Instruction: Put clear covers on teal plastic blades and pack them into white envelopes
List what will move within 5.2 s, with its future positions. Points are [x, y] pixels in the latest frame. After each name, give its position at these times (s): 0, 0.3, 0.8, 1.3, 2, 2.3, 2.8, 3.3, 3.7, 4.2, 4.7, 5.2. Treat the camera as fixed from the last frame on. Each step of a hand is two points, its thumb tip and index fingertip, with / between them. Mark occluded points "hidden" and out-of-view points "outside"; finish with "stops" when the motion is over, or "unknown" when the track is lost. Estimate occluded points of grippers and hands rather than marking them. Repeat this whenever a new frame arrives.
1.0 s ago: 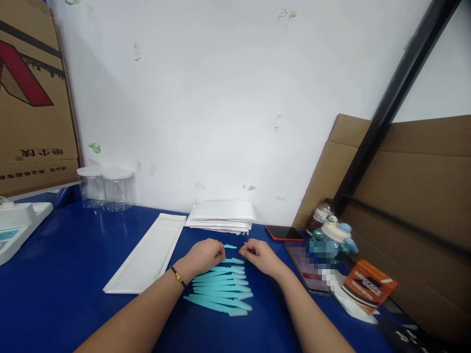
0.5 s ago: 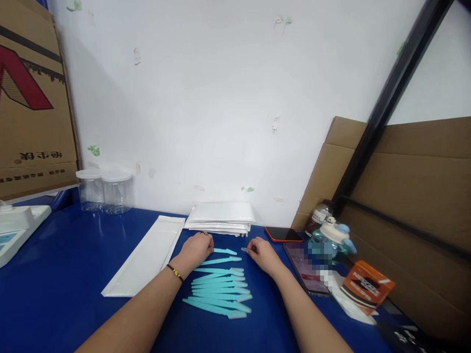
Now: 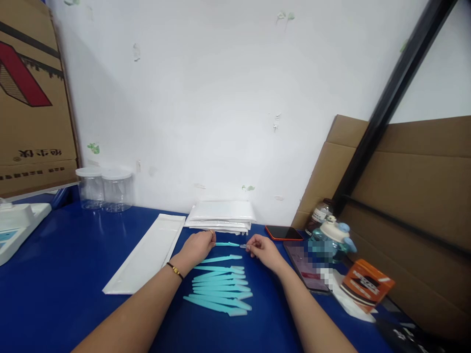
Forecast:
bunch of teal plastic blades: [221, 289] [221, 289] [221, 289] [221, 289] [231, 280] [237, 261] [245, 247] [239, 243] [250, 242] [255, 243] [270, 225] [260, 206]
white padded envelope: [149, 252] [149, 252] [149, 252] [149, 252] [149, 252] [149, 252] [149, 252] [149, 252] [149, 252] [154, 257] [187, 266] [233, 223]
left hand: [213, 243]/[212, 244] [213, 242]/[213, 244] [214, 243]/[214, 244] [218, 245]/[218, 247] [217, 308]/[228, 262] [223, 275]/[229, 259] [236, 262]/[237, 250] unknown
right hand: [248, 247]/[249, 247] [246, 246]/[246, 248] [249, 240]/[249, 242] [242, 245]/[242, 248] [250, 246]/[248, 245] [252, 242]/[250, 242] [262, 225]/[249, 225] [231, 249]/[240, 217] [242, 232]/[239, 236] [244, 233]/[246, 248] [263, 208]/[262, 228] [249, 193]/[247, 198]

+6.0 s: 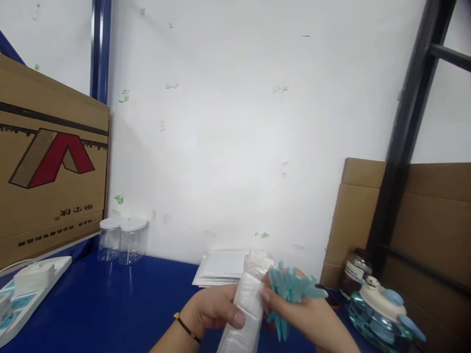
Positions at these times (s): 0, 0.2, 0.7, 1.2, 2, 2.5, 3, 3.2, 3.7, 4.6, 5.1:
bunch of teal plastic blades: [284, 286] [286, 288] [301, 262] [293, 290] [260, 263] hidden hidden hidden hidden hidden hidden
white padded envelope: [246, 306] [250, 310] [262, 339] outside outside outside outside outside outside outside outside
left hand: [244, 331]/[271, 306] [248, 339]/[266, 311] outside/[288, 323] outside/[276, 330] [243, 340]/[251, 317] [240, 316]/[249, 310] [234, 300]/[250, 309] [237, 303]/[252, 313] [253, 320]/[263, 349] [259, 343]/[261, 339] [231, 303]/[229, 290]

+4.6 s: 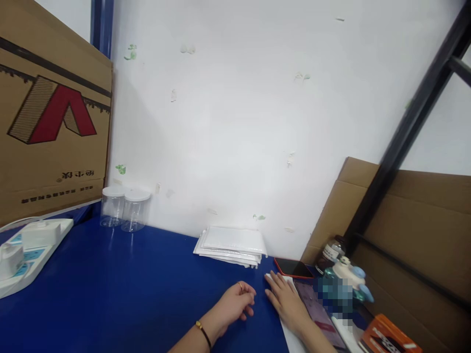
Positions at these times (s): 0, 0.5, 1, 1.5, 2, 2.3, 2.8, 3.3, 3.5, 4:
white padded envelope: [293, 319] [309, 328] stops
white padded envelope: [234, 239] [232, 240] [233, 279] [236, 270] [243, 249] [228, 250] [198, 280] [159, 265] [162, 262] [164, 264]
bunch of teal plastic blades: hidden hidden hidden hidden hidden [251, 289] [241, 291] [238, 296] stops
left hand: [254, 298]/[255, 296] [232, 269]/[230, 259] [239, 314]/[239, 250] [225, 282]/[237, 256] [254, 249]/[257, 254] [233, 256]/[243, 250] [183, 290]/[201, 274] [177, 269]/[178, 246] [184, 265]/[180, 250] [161, 283]/[176, 248]
right hand: [270, 288]/[267, 273] [265, 251]/[255, 241] [261, 260]/[253, 258] [261, 264]/[258, 263] unknown

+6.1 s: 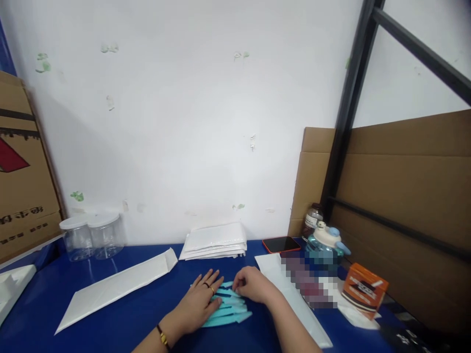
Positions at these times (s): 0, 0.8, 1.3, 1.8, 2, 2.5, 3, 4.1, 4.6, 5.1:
bunch of teal plastic blades: [224, 306] [216, 315] stops
teal plastic blade: hidden hidden hidden [217, 298] [217, 299] [219, 291] [216, 287] hidden hidden hidden
teal plastic blade: hidden hidden hidden hidden hidden hidden [214, 305] [213, 284] hidden hidden
teal plastic blade: hidden hidden hidden hidden hidden hidden hidden [213, 310] [217, 301] [212, 287]
left hand: [221, 296]/[225, 278] [208, 277]/[210, 278] [214, 286]/[212, 285] [207, 279]/[207, 279] [212, 286]/[211, 283] [211, 285]/[207, 290] [207, 288]/[205, 292] [207, 289]/[206, 283] [213, 306]/[210, 303] [208, 294]/[207, 284]
right hand: [240, 289]/[233, 289] [239, 278]/[238, 278] [234, 295]/[235, 293] [244, 285]/[244, 284] [241, 301]/[241, 295] [240, 292]/[239, 294] [245, 291]/[243, 290] [243, 292]/[243, 289] [235, 310]/[236, 305] [241, 301]/[243, 292]

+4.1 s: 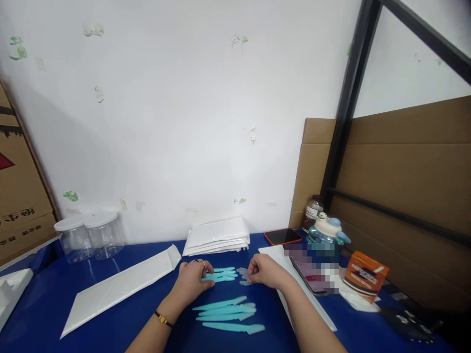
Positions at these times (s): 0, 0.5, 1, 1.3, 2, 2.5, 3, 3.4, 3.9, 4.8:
teal plastic blade: [220, 304] [223, 295] [218, 282] hidden hidden hidden hidden hidden hidden hidden
teal plastic blade: hidden hidden [226, 308] [228, 305] [222, 285] hidden hidden hidden hidden hidden
teal plastic blade: hidden hidden hidden hidden [226, 307] [229, 307] [222, 283] [221, 282] hidden hidden
teal plastic blade: hidden hidden [224, 319] [224, 319] [224, 319] [224, 319] [224, 319] [224, 319] [227, 302] hidden
left hand: [213, 283]/[212, 278] [220, 300]/[217, 298] [215, 289]/[213, 279] [225, 315]/[220, 305] [214, 287]/[211, 290] [222, 313]/[221, 304] [213, 284]/[210, 285] [217, 291]/[214, 281] [218, 304]/[215, 302] [231, 323]/[230, 322]
right hand: [250, 285]/[249, 282] [242, 302]/[242, 298] [248, 293]/[249, 285] [248, 312]/[246, 303] [251, 289]/[251, 285] [252, 316]/[249, 303] [250, 284]/[252, 283] [249, 284]/[250, 281] [250, 306]/[248, 298] [257, 315]/[253, 301]

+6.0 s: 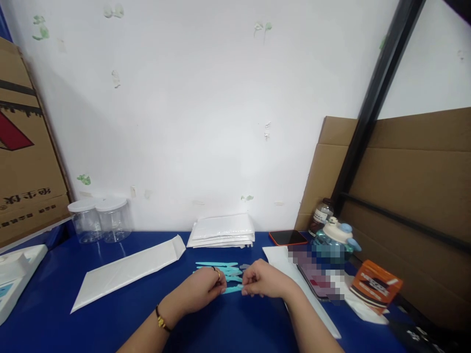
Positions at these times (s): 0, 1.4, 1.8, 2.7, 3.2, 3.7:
teal plastic blade: [229, 290] [218, 295] stops
clear blade cover: [244, 287] [251, 298] stops
left hand: [224, 286]/[224, 294] [208, 259]/[208, 262] [212, 259]/[213, 262] [213, 255]/[212, 265] [213, 254]/[211, 263] [215, 259]/[211, 265]
right hand: [245, 297]/[246, 295] [260, 284]/[256, 279] [257, 267]/[252, 265] [251, 261]/[247, 263] [249, 263]/[244, 266] [241, 276]/[238, 277]

